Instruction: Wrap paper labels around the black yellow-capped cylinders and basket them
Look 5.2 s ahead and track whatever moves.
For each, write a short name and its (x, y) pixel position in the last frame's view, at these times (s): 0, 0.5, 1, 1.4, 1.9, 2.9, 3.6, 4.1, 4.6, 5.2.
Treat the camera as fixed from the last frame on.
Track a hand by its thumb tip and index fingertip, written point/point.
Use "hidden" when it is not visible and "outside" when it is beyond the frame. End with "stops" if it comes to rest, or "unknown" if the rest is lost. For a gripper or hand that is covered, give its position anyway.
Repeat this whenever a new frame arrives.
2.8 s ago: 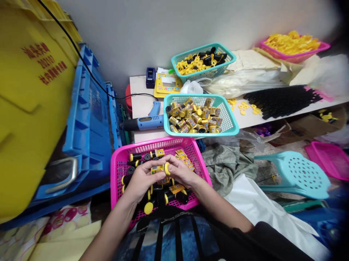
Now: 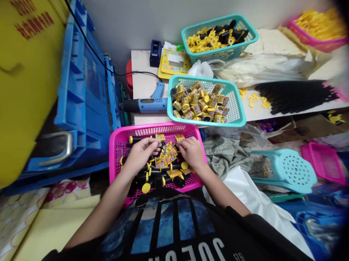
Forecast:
black yellow-capped cylinder: hidden hidden hidden (149, 150) (162, 144) (171, 143) hidden hidden hidden hidden
yellow printed label: hidden (161, 146) (134, 139) (137, 144) (150, 146) (168, 141) hidden hidden hidden hidden
left hand: (162, 142)/(161, 143) (160, 147)/(156, 140) (133, 135)/(131, 131) (134, 141)/(134, 141) (148, 141)/(149, 140) (169, 141)/(167, 137) (120, 168)/(123, 168) (117, 165)/(116, 159) (111, 169)/(111, 164) (148, 172)/(141, 153)
right hand: (178, 145)/(176, 146) (165, 144)/(163, 150) (146, 163)/(146, 158) (148, 157)/(151, 149) (163, 147)/(160, 139) (181, 144)/(168, 135) (185, 141)/(185, 138) (178, 142)/(181, 142) (171, 139)/(173, 141) (156, 163)/(145, 166)

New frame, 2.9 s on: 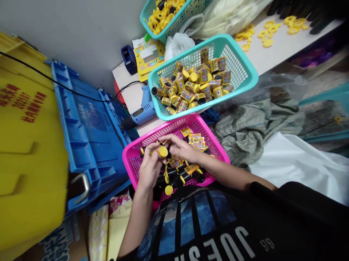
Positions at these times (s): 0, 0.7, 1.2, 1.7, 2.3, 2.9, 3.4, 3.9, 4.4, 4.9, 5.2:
black yellow-capped cylinder: hidden hidden hidden hidden hidden hidden (167, 171) (156, 171) (157, 174) (159, 177) (159, 180)
yellow printed label: hidden hidden hidden hidden hidden (138, 178) (149, 181) (146, 177) (150, 177) (150, 181) (151, 181)
left hand: (158, 151)/(159, 145) (133, 186)/(137, 183) (135, 180)/(135, 174) (131, 186)/(131, 181) (150, 186)/(140, 170) (136, 183)/(132, 175) (146, 181)/(144, 176) (143, 178)/(146, 176) (145, 178)/(146, 172) (144, 181)/(146, 174) (143, 182)/(146, 176)
right hand: (168, 151)/(158, 143) (183, 138)/(184, 134) (180, 141)/(185, 138) (170, 142)/(174, 141) (147, 181)/(147, 181) (165, 188)/(157, 180) (168, 174)/(165, 169) (159, 172)/(157, 167) (161, 175)/(158, 171) (157, 174)/(162, 175) (157, 176)/(162, 177)

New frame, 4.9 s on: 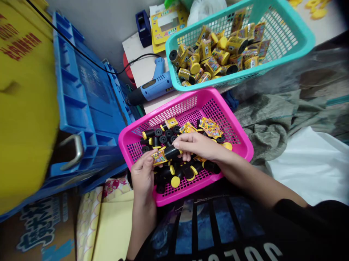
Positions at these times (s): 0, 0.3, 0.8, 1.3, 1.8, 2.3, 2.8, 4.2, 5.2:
black yellow-capped cylinder: (172, 152) (173, 155) (166, 153) (169, 160) (160, 162) hidden hidden hidden hidden
yellow printed label: (159, 157) (161, 159) (159, 156) (163, 163) (155, 163) hidden hidden hidden hidden
black yellow-capped cylinder: hidden hidden hidden hidden hidden hidden hidden (169, 135) (167, 149)
yellow printed label: hidden hidden hidden hidden hidden hidden hidden (153, 154) (160, 158)
left hand: (152, 155)/(154, 150) (151, 157)/(154, 152) (168, 159)/(159, 151) (175, 167)/(167, 154) (153, 165)/(155, 152) (138, 158)/(141, 147) (145, 154)/(151, 148) (148, 153)/(148, 148) (153, 155)/(157, 150)
right hand: (171, 147)/(175, 151) (172, 148)/(177, 153) (172, 158)/(168, 146) (172, 160)/(164, 152) (166, 178)/(158, 153) (188, 115)/(187, 105) (179, 143)/(182, 144) (171, 138)/(169, 127) (168, 150)/(165, 143)

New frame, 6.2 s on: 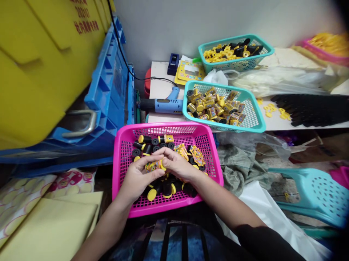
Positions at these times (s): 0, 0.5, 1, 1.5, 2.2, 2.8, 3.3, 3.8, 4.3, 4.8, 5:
black yellow-capped cylinder: (158, 165) (202, 111) hidden hidden hidden hidden hidden hidden hidden hidden hidden
yellow printed label: (153, 166) (199, 112) hidden hidden hidden hidden hidden hidden hidden hidden hidden
black yellow-capped cylinder: hidden hidden hidden hidden hidden (161, 172) (161, 158) (157, 158) (157, 159) (157, 170) (157, 170)
yellow printed label: hidden hidden hidden (156, 159) (147, 160) (143, 157) (147, 159) (147, 161) (146, 159) (152, 170) (151, 170)
left hand: (165, 171)/(161, 159) (152, 159)/(151, 142) (147, 152)/(148, 145) (161, 163)/(157, 153) (146, 154)/(144, 149) (141, 152)/(141, 149) (143, 155)/(143, 153) (156, 163)/(152, 153) (155, 163)/(149, 154) (161, 178)/(158, 164) (160, 178)/(157, 165)
right hand: (162, 159)/(153, 157) (201, 122)/(207, 106) (165, 167)/(169, 161) (161, 158)/(164, 164) (141, 203)/(149, 188) (164, 179)/(160, 166) (164, 162)/(163, 150) (160, 164)/(164, 149) (160, 167)/(164, 153) (166, 168)/(151, 159) (162, 172)/(153, 162)

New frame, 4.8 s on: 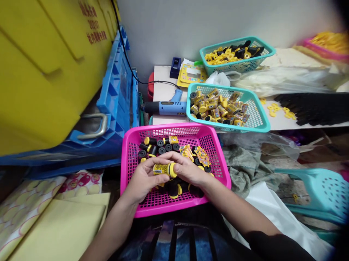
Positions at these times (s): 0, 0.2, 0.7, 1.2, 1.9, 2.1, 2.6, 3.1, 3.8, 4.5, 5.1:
black yellow-capped cylinder: (166, 170) (165, 170) (166, 172) (166, 171) (168, 167) (171, 169) (170, 164) (166, 168) (195, 134) hidden hidden
yellow printed label: (161, 170) (160, 170) (162, 172) (162, 170) (165, 168) (167, 171) (166, 167) (162, 168) (192, 133) hidden hidden
yellow printed label: hidden hidden hidden hidden hidden hidden hidden hidden hidden (157, 176) (161, 157)
left hand: (170, 177)/(166, 164) (169, 178)/(165, 165) (171, 179)/(169, 166) (172, 178)/(169, 165) (162, 168)/(165, 159) (163, 170)/(164, 162) (161, 167)/(165, 159) (173, 175)/(170, 161) (159, 156)/(156, 142) (146, 151)/(147, 147) (166, 162)/(159, 151)
right hand: (174, 168)/(159, 160) (171, 171)/(161, 162) (173, 171)/(161, 161) (172, 170)/(163, 158) (169, 178)/(169, 157) (171, 182)/(175, 159) (168, 175)/(171, 155) (173, 168)/(161, 156) (197, 140)/(197, 129) (158, 175)/(163, 180) (163, 154)/(167, 161)

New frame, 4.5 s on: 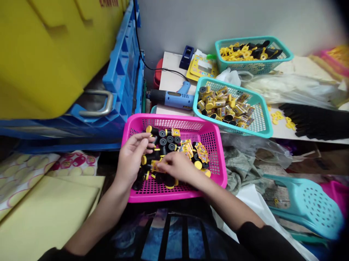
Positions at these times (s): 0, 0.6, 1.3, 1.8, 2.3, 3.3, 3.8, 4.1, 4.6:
black yellow-capped cylinder: hidden hidden (180, 163) (181, 142) (174, 151) (166, 152) (166, 153) (163, 151) (223, 109)
yellow printed label: (156, 166) (164, 147) (163, 149) (163, 151) (160, 154) (160, 153) (162, 154) (158, 151) (219, 108)
left hand: (149, 139)/(150, 135) (169, 152)/(162, 141) (160, 147)/(159, 146) (160, 149)/(161, 149) (157, 147)/(161, 145) (169, 157)/(165, 145) (170, 158)/(168, 146) (160, 150)/(162, 141) (169, 156)/(164, 131)
right hand: (157, 165)/(161, 170) (166, 144)/(169, 152) (178, 165)/(171, 157) (184, 146)/(183, 135) (177, 148)/(175, 148) (175, 146)/(164, 141) (175, 145)/(165, 144) (167, 161)/(165, 143) (220, 119)/(224, 106)

